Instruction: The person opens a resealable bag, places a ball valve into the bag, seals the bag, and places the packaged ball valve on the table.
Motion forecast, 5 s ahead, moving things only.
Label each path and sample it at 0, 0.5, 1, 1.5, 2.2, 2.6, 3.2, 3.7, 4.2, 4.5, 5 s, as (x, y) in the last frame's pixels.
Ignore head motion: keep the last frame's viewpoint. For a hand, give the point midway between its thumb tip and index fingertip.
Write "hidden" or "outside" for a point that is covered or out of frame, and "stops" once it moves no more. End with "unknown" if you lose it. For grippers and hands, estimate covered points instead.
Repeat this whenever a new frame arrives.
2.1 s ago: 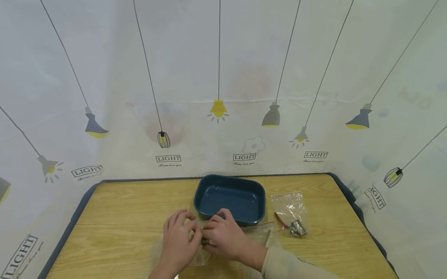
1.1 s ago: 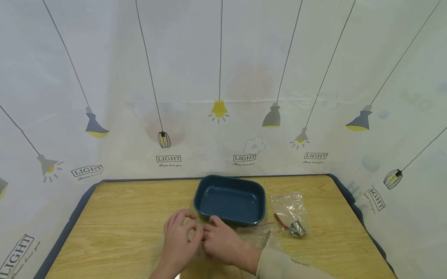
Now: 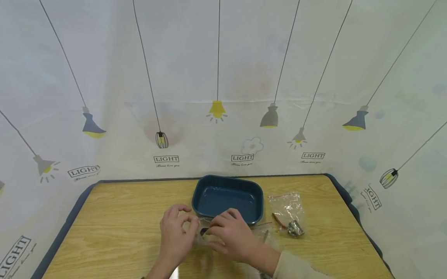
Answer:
clear resealable bag with red zip line: (198, 243) (200, 245) (196, 242) (199, 237) (205, 234) (208, 234) (207, 237) (206, 238) (205, 239) (204, 239) (203, 242)
ball valve with blue handle: (204, 234) (205, 231) (199, 244) (206, 237) (209, 236) (209, 236) (207, 237) stops
left hand: (199, 217) (196, 217) (191, 217) (191, 217) (196, 209) (195, 212) (198, 218) (195, 213) (193, 211) (191, 213) (195, 215)
right hand: (209, 235) (208, 231) (208, 224) (213, 217) (218, 217) (223, 214) (229, 209) (229, 212) (226, 210) (226, 210) (204, 211)

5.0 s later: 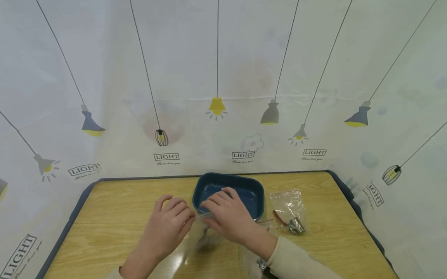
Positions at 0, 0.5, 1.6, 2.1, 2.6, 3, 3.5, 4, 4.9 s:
ball valve with blue handle: (205, 236) (202, 237) (199, 238) (197, 238) stops

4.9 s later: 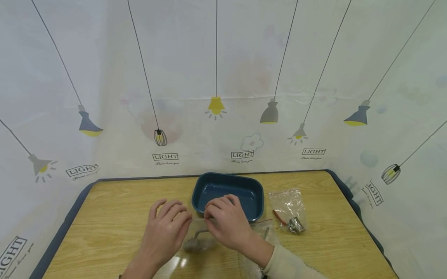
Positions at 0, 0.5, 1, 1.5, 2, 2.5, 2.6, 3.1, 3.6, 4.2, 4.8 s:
right hand: (207, 215) (210, 215) (212, 215) (213, 216) (215, 216) (216, 216) (216, 216) (219, 215) (221, 215) (223, 215) (225, 215)

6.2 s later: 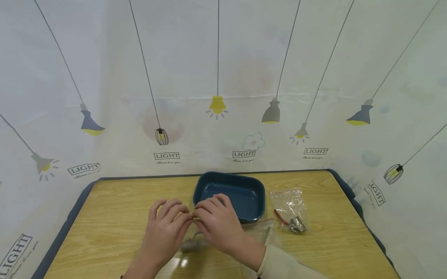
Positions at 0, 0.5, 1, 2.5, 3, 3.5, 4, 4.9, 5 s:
right hand: (197, 214) (196, 214) (198, 214) (225, 219) (227, 220) (225, 218) (221, 222) (215, 221) (215, 221)

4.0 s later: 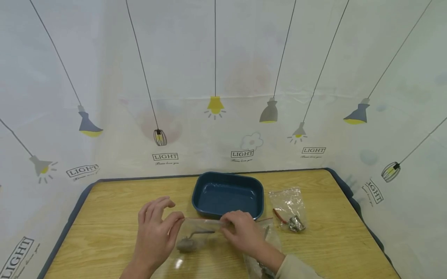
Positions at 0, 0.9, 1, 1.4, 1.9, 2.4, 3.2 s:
ball valve with blue handle: (191, 239) (198, 240) (199, 242) (200, 257) (202, 264) (202, 270) (203, 269)
left hand: (186, 215) (180, 214) (179, 214) (176, 217) (173, 218) (170, 218) (169, 222)
right hand: (220, 222) (214, 221) (214, 221) (212, 227) (210, 232) (211, 238) (222, 229)

